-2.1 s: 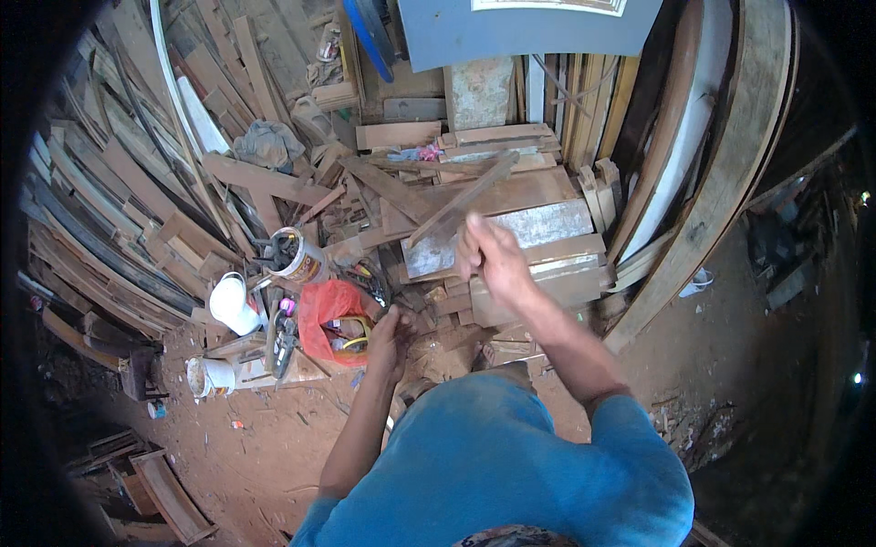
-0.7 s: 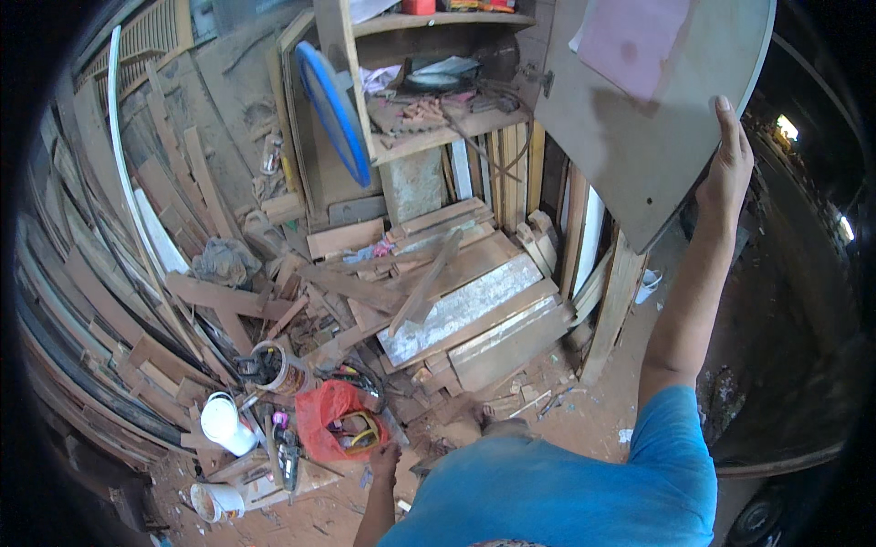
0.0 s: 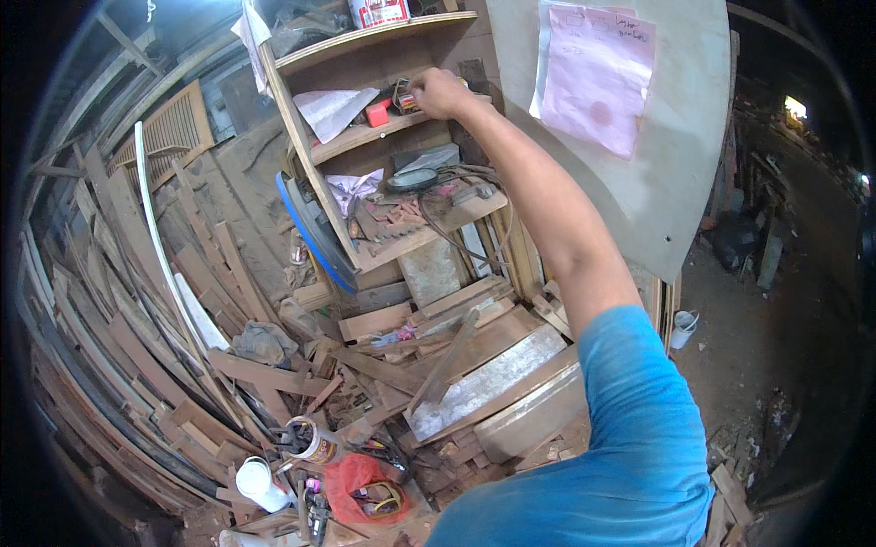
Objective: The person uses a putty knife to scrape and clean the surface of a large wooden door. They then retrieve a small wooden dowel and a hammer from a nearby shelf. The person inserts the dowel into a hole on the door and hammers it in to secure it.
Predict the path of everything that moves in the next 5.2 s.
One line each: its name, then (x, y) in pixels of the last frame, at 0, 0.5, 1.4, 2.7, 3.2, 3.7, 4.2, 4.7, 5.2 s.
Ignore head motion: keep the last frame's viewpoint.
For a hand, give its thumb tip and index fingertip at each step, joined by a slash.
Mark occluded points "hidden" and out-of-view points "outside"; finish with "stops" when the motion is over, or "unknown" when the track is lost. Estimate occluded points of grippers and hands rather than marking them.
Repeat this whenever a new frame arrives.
wide silver strip of brad nails: hidden hidden hidden (447, 411) (467, 410) (474, 411) (474, 405) (481, 399) (494, 402)
left hand: (406, 516)/(409, 518) (408, 508)/(412, 510) (407, 509)/(412, 511) (439, 394)/(442, 395) (465, 409)/(463, 406) (470, 410)/(469, 408) (477, 407)/(474, 404) (486, 394)/(483, 393) (495, 393)/(495, 391)
right hand: (414, 92)/(412, 90) (401, 97)/(401, 87) (403, 85)/(407, 79) (454, 395)/(454, 391) (477, 403)/(473, 403) (483, 408)/(480, 411) (489, 409)/(483, 411) (498, 390)/(493, 396) (504, 387)/(501, 397)

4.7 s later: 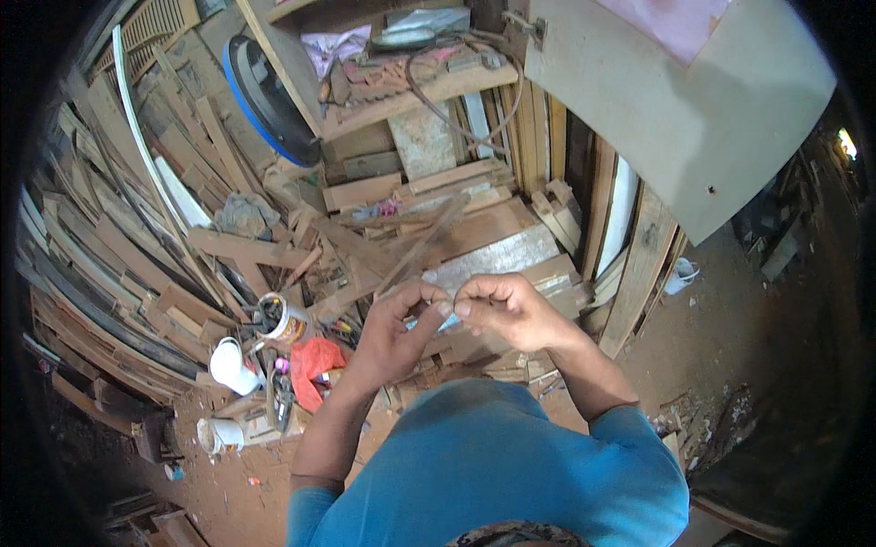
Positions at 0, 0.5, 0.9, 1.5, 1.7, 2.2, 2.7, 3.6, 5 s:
blue-gray cabinet door: (684, 89) (684, 89) (684, 89) (684, 89) (684, 89) (684, 89) (684, 89) (684, 89) (638, 107)
wide silver strip of brad nails: (438, 317) (453, 323) (454, 302) outside hidden hidden hidden hidden hidden
thin sliver of brad nails: hidden hidden hidden (545, 307) (551, 299) (533, 255) (525, 259) (540, 274) (388, 331)
left hand: (445, 312)/(443, 309) (456, 313)/(459, 309) (446, 287)/(451, 282) outside outside (525, 260)/(524, 253) (518, 259)/(517, 254) (536, 279)/(538, 279) (388, 339)/(391, 335)
right hand: (459, 312)/(454, 316) (469, 309)/(464, 319) (479, 295)/(473, 304) (544, 302)/(540, 311) (553, 297)/(550, 306) (535, 259)/(535, 264) (526, 271)/(529, 272) (545, 284)/(531, 289) (703, 235)/(722, 227)

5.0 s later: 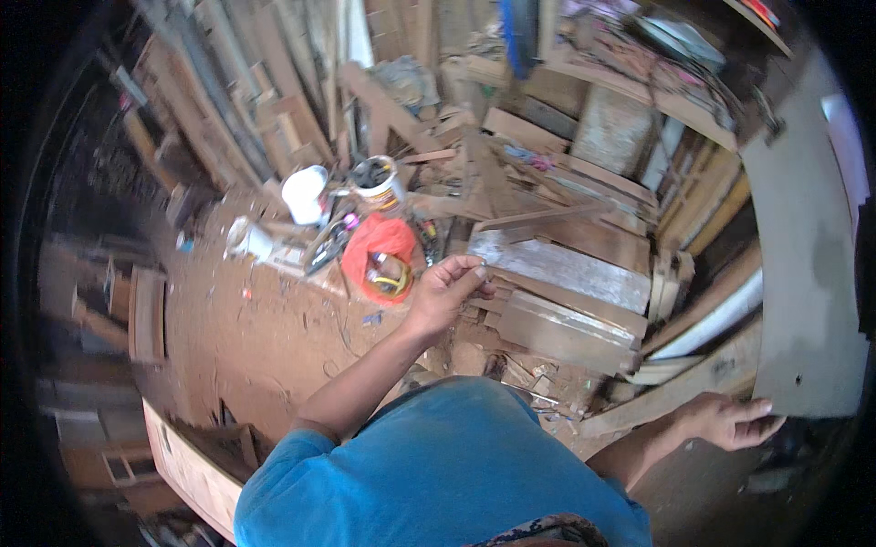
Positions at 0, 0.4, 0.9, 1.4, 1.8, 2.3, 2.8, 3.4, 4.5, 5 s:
blue-gray cabinet door: (808, 260) (739, 196) (84, 419) stops
thin sliver of brad nails: (483, 264) (352, 320) (251, 391) (241, 422) (203, 379) (184, 376) (160, 419) (156, 434) (139, 432) (136, 431)
hatchet with wooden handle: hidden hidden hidden hidden hidden (320, 264) (216, 328) (165, 402) (158, 437) (150, 440)
left hand: (479, 271)/(483, 269) (355, 328)/(357, 320) (259, 395)/(258, 389) (247, 424)/(245, 425) (209, 381)/(209, 381) (188, 378)/(191, 378) (165, 419)/(165, 418) (159, 435)/(160, 434) (142, 431)/(143, 432) (137, 430)/(138, 431)
right hand: (769, 403)/(782, 410) (650, 274)/(682, 275) (278, 375)/(281, 364) (301, 287)/(303, 289) (330, 244)/(332, 247) (311, 235)/(311, 238) (214, 329)/(218, 332) (171, 399)/(175, 396) (149, 423)/(151, 424) (137, 430)/(140, 430)

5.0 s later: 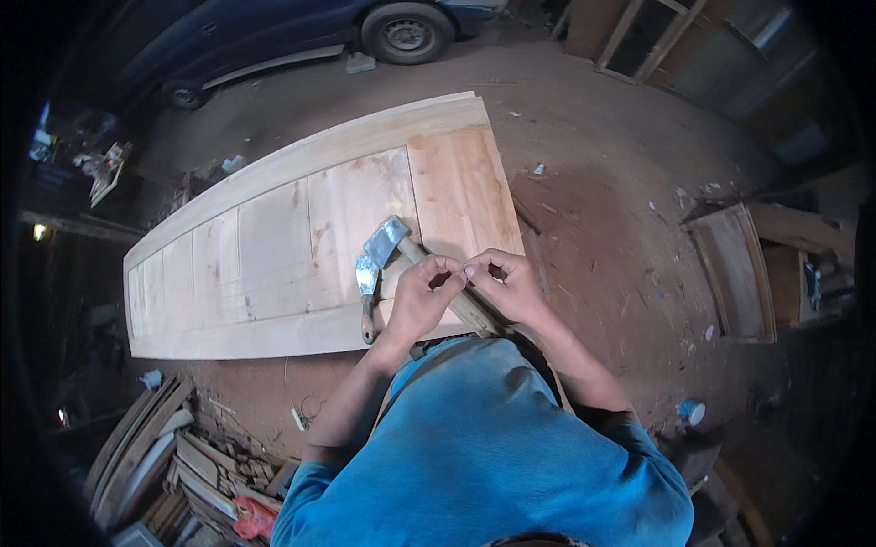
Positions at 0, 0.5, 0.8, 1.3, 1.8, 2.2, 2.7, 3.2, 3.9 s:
thin sliver of brad nails: (465, 269) (478, 272) (472, 275) (458, 258) hidden hidden hidden (441, 236) (441, 236)
single small nail: hidden hidden hidden (426, 276) (405, 293) (368, 243) (488, 213) (490, 205) (492, 192)
hatchet with wooden handle: (423, 260) (423, 260) (423, 260) (423, 260) (431, 262) (449, 257) (623, 285) (603, 313) (584, 284)
left hand: (463, 278)/(462, 275) (476, 281)/(475, 279) (473, 283)/(473, 280) (429, 281)/(430, 279) (402, 295)/(400, 288) (370, 247)/(373, 241) (489, 229)/(488, 216) (490, 223)/(489, 213) (491, 197)/(491, 191)
right hand: (470, 272)/(466, 273) (481, 273)/(478, 274) (477, 276)/(475, 277) (462, 255)/(465, 258) (440, 260)/(441, 243) (453, 271)/(454, 249) (610, 305)/(605, 296) (593, 324)/(590, 326) (577, 301)/(575, 305)

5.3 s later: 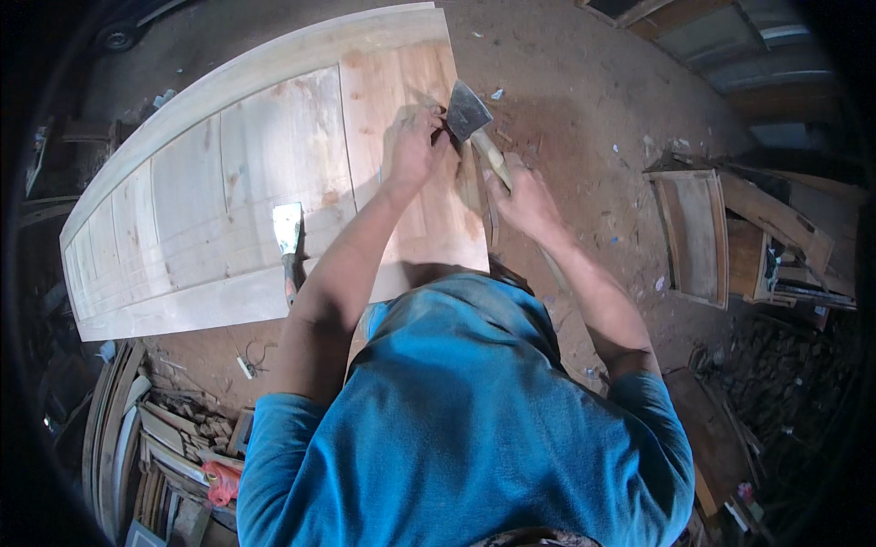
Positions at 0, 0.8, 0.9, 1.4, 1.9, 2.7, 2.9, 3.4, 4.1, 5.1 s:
hatchet with wooden handle: (493, 159) (503, 158) (510, 158) (504, 155) (506, 159) (506, 151) (498, 152) (509, 150) (507, 151) (500, 146)
left hand: (443, 134)/(438, 115) (443, 127)/(435, 103) (441, 119)/(434, 88) (441, 118)/(433, 72) (443, 115)/(428, 70) (443, 113)/(433, 68) (439, 113)/(433, 70) (435, 114)/(428, 71) (430, 110)/(435, 74) (426, 103)/(435, 75)

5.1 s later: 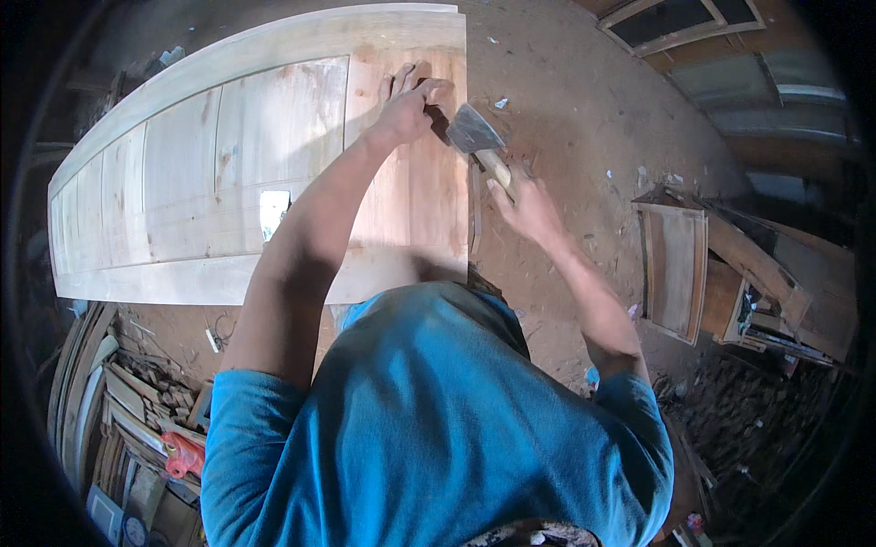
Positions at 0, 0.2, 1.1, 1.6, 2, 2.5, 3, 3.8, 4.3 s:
hatchet with wooden handle: (497, 168) (495, 170) (534, 267) (522, 261) (520, 261) (514, 264) (512, 262) (505, 266) (505, 266)
left hand: (431, 109)/(445, 82) (432, 109)/(445, 84) (450, 177)/(452, 148) (448, 187)/(452, 160) (446, 199)/(446, 171) (447, 207)/(448, 178) (440, 206)/(448, 183) (441, 207)/(446, 181) (375, 179)/(368, 178)
right hand: (494, 185)/(506, 177) (493, 186)/(507, 182) (523, 269)/(523, 276) (511, 263)/(512, 272) (509, 263)/(512, 273) (505, 265)/(508, 275) (502, 263)/(506, 273) (497, 268)/(500, 275) (498, 270)/(501, 279)

